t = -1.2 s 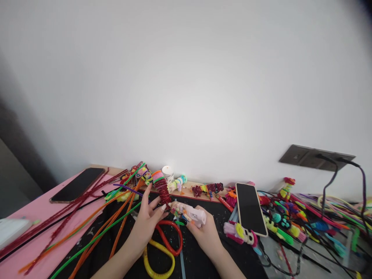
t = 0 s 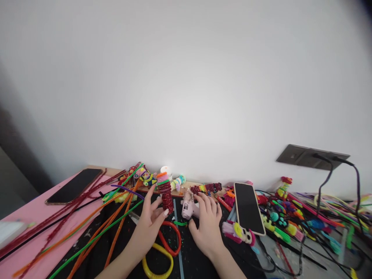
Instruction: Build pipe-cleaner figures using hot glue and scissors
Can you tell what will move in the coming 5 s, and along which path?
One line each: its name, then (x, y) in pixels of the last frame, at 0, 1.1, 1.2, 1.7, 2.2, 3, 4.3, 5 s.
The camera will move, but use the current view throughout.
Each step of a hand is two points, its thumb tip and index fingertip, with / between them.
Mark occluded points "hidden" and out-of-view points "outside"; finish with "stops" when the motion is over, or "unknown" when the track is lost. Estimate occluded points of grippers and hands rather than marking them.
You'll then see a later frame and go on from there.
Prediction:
dark red pipe-cleaner figure with rainbow top: (166, 194) (179, 203) (179, 203) (177, 203) (178, 203) (178, 203) (179, 204) (185, 212)
pale pink hot glue gun: (189, 206) (198, 211) stops
left hand: (167, 207)/(153, 185) (178, 221)/(167, 191) (178, 223)/(167, 191) (177, 220)/(164, 190) (176, 221)/(165, 190) (176, 220)/(165, 190) (176, 220)/(164, 190) (174, 228)/(174, 194)
right hand: (194, 220)/(193, 199) (185, 220)/(184, 223) (184, 221)/(184, 223) (182, 223)/(180, 220) (183, 224)/(181, 221) (183, 225)/(181, 221) (184, 226)/(180, 221) (192, 219)/(190, 208)

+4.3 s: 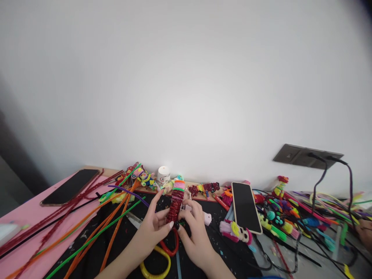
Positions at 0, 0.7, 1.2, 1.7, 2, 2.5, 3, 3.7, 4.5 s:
dark red pipe-cleaner figure with rainbow top: (177, 204) (182, 211) (185, 216) (186, 213) (188, 211) stops
left hand: (174, 220)/(161, 190) (170, 228)/(171, 194) (176, 230)/(174, 198) (176, 226)/(173, 198) (172, 224)/(172, 198) (173, 220)/(179, 208) stops
right hand: (181, 226)/(177, 221) (189, 219)/(188, 208) (183, 224)/(182, 210) (184, 220)/(182, 211) (185, 217)/(182, 210) (187, 216)/(184, 208) (187, 216)/(185, 205) (187, 217)/(186, 206) (186, 217)/(184, 212)

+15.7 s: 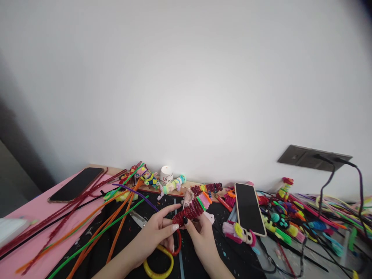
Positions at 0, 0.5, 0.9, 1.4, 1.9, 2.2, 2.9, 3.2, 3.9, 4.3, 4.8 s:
left hand: (180, 224)/(182, 207) (180, 224)/(181, 206) (180, 224)/(182, 207) (180, 224)/(181, 206) (179, 225)/(180, 206) (180, 225)/(181, 207) (179, 223)/(180, 206) (182, 234)/(180, 204) (175, 213)/(180, 209) (166, 205)/(171, 199) (161, 202)/(164, 188)
right hand: (185, 219)/(185, 216) (185, 219)/(185, 216) (185, 219)/(185, 215) (185, 219)/(185, 216) (185, 219)/(185, 216) (185, 219)/(185, 214) (185, 218)/(184, 214) (186, 218)/(186, 211) (191, 214)/(190, 211) (191, 215)/(190, 212) (189, 216)/(187, 212)

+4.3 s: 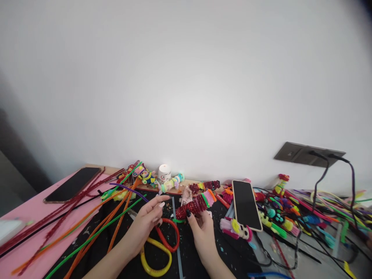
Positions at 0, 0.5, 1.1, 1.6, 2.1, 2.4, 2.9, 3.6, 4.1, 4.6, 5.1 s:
dark red pipe-cleaner figure with rainbow top: (196, 205) (194, 206) (194, 205) (194, 206) (194, 206) (194, 206) (194, 208) (177, 214) (167, 202) (157, 196) (163, 196)
pale pink hot glue gun: (187, 196) (187, 196) (187, 196) (187, 196) (187, 196) (187, 196) (187, 196) (187, 196) (188, 205) (188, 203) (194, 205)
left hand: (164, 203)/(169, 197) (158, 200)/(161, 187) (160, 200)/(165, 188) (163, 202)/(162, 187) (167, 204)/(159, 184) (168, 207)/(158, 185) (166, 206)/(166, 194) (176, 219)/(180, 204) (166, 204)/(162, 186) (160, 197)/(155, 183) (164, 201)/(159, 185)
right hand: (189, 212)/(188, 209) (186, 213)/(185, 209) (187, 212)/(186, 208) (187, 213)/(186, 208) (187, 213)/(186, 208) (187, 213)/(186, 209) (188, 216)/(187, 209) (177, 229)/(180, 230) (195, 214)/(191, 199) (194, 212)/(193, 200) (189, 212)/(185, 204)

